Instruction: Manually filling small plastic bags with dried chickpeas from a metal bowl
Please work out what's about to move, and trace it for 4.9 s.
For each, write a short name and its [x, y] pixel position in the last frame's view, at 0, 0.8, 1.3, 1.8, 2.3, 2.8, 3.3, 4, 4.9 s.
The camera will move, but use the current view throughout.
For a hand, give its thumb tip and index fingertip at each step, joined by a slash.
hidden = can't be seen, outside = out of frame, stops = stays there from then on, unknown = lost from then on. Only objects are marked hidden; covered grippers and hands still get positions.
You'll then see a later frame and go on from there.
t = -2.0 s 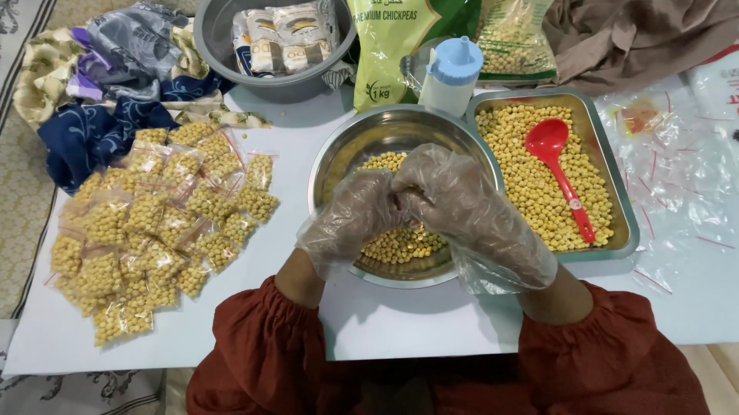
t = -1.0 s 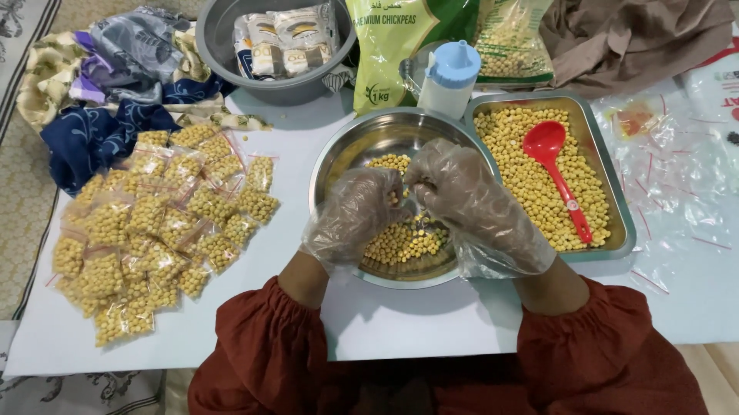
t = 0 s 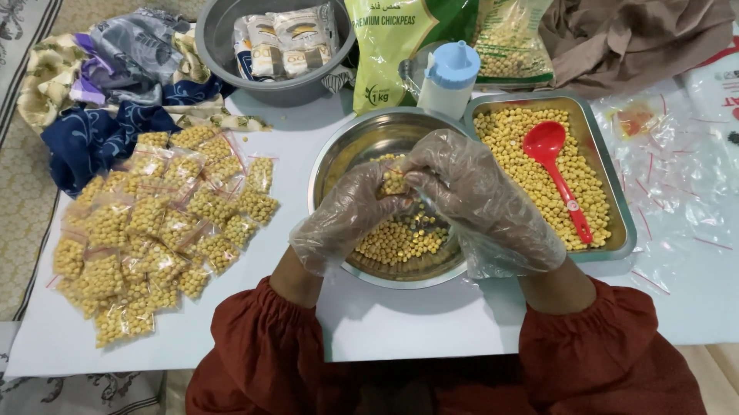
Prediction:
small zip bag filled with chickpeas: [394, 182] [401, 184] [399, 176] [402, 185] [398, 189] [399, 191] [398, 192] [403, 190] [413, 184]
left hand: [430, 203]/[426, 169] [404, 167]/[409, 172] [414, 176]/[418, 169] [411, 173]/[414, 169] [402, 159]/[410, 162] [400, 163]/[411, 169] [399, 166]/[407, 170] [428, 191]/[421, 179] [411, 182]/[411, 173]
right hand: [410, 168]/[405, 170] [412, 162]/[400, 151] [412, 157]/[407, 160] [410, 166]/[405, 170] [406, 165]/[402, 175] [408, 166]/[402, 171] [404, 170]/[401, 172] [406, 174]/[401, 177] [418, 170]/[411, 168]

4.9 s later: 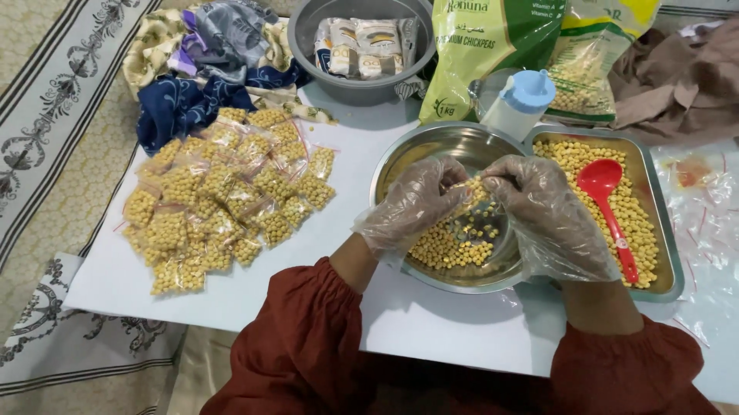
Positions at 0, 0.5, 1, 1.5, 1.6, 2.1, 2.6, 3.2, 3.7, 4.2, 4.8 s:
small zip bag filled with chickpeas: [471, 194] [415, 175] [122, 226] [141, 235] [198, 215] stops
small clear zip bag with red strip: hidden hidden hidden hidden hidden hidden hidden hidden [725, 260] [728, 239] [664, 187]
left hand: [469, 192]/[468, 183] [416, 167]/[420, 165] [188, 218]/[178, 202] [201, 230]/[187, 217] [198, 233]/[187, 221] [216, 233]/[215, 222] [495, 246]/[499, 241] [677, 257]/[683, 252] [685, 246]/[682, 248] [716, 244]/[710, 228] [661, 169]/[664, 159]
right hand: [483, 180]/[476, 178] [443, 154]/[431, 158] [212, 188]/[208, 188] [198, 196]/[201, 200] [201, 179]/[196, 178] [400, 176]/[376, 163] [510, 228]/[512, 220] outside outside outside [705, 164]/[679, 176]

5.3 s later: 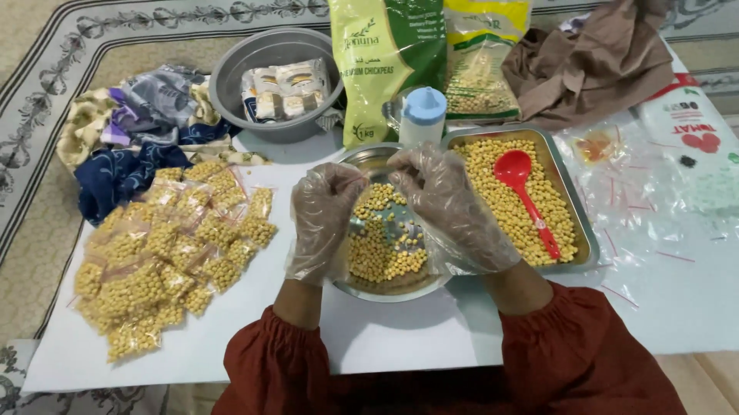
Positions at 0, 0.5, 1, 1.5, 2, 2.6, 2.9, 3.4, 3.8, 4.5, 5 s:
small clear zip bag with red strip: [380, 194] [370, 207] [373, 207] [376, 210] [377, 204] [376, 207] [376, 208] [378, 207] [377, 205] [380, 204] [384, 207]
left hand: [371, 180]/[364, 174] [378, 187]/[370, 201] [376, 188]/[368, 202] [379, 190]/[373, 199] [375, 185]/[371, 190] [375, 186]/[372, 196] [377, 187]/[372, 195] [378, 185]/[374, 193] [375, 191]/[372, 195] [374, 184]/[371, 197] [381, 186]/[377, 191]
right hand: [394, 176]/[387, 168] [380, 193]/[378, 191] [384, 195]/[373, 192] [382, 196]/[376, 190] [387, 180]/[388, 179] [379, 189]/[381, 185] [381, 191]/[382, 186] [384, 191]/[380, 186] [383, 191]/[383, 187] [383, 185]/[386, 181] [390, 185]/[382, 182]

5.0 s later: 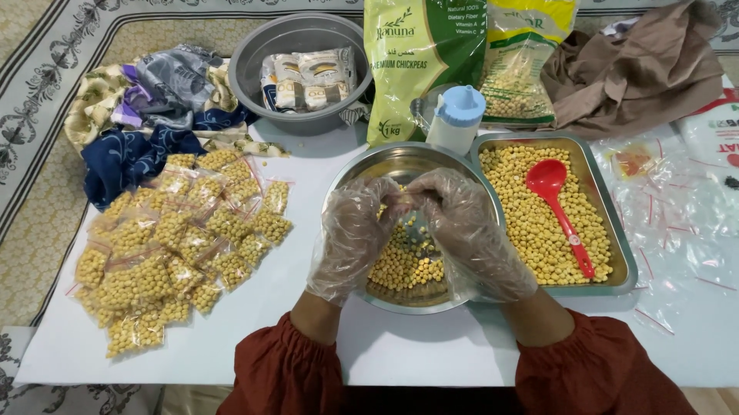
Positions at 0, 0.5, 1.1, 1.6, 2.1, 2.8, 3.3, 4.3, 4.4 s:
small clear zip bag with red strip: [406, 216] [407, 212] [411, 211] [412, 212] [408, 212] [404, 211] [408, 206] [398, 204] [391, 203]
left hand: [405, 193]/[400, 198] [402, 195]/[403, 194] [403, 198]/[408, 193] [406, 194]/[411, 190] [405, 201]/[410, 199] [400, 186]/[407, 188] [399, 195]/[409, 197] [385, 188]/[396, 181] [393, 199]/[393, 168]
right hand: [416, 193]/[407, 189] [420, 187]/[411, 175] [414, 188]/[409, 171] [411, 186]/[404, 167] [406, 192]/[405, 170] [406, 192]/[398, 190] [415, 190]/[411, 196] [417, 204]/[413, 191] [412, 195]/[413, 176]

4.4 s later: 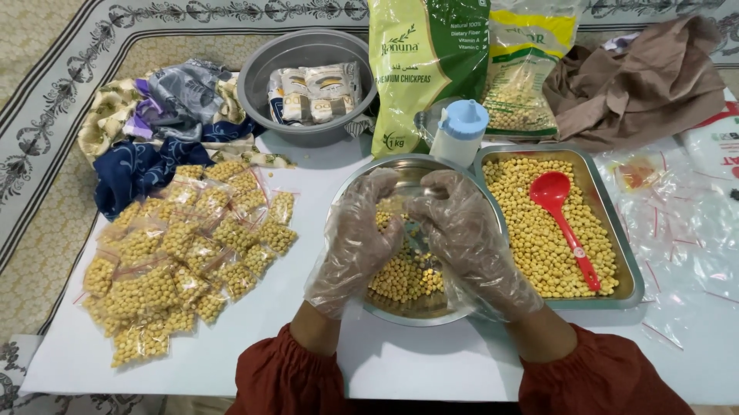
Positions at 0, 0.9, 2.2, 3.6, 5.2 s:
small clear zip bag with red strip: [395, 214] [399, 226] [395, 227] [391, 223] [390, 234]
left hand: [397, 210]/[397, 180] [374, 216]/[414, 221] [412, 221]/[402, 208] [399, 208]/[383, 217] [391, 216]/[387, 230]
right hand: [415, 207]/[417, 188] [396, 205]/[401, 174] [406, 223]/[396, 192] [416, 218]/[407, 206] [433, 233]/[431, 219]

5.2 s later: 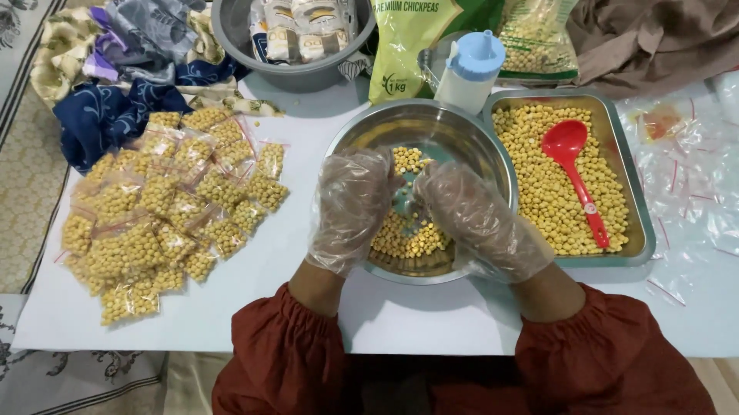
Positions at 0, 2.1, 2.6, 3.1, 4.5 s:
small clear zip bag with red strip: [390, 190] [400, 190] [407, 192] stops
left hand: [392, 171]/[387, 186] [362, 184]/[373, 178] [427, 193]/[413, 183] [369, 185]/[382, 179] [412, 196]/[406, 186]
right hand: [436, 190]/[434, 174] [447, 225]/[435, 183] [414, 181]/[410, 177] [450, 210]/[440, 178] [425, 180]/[410, 182]

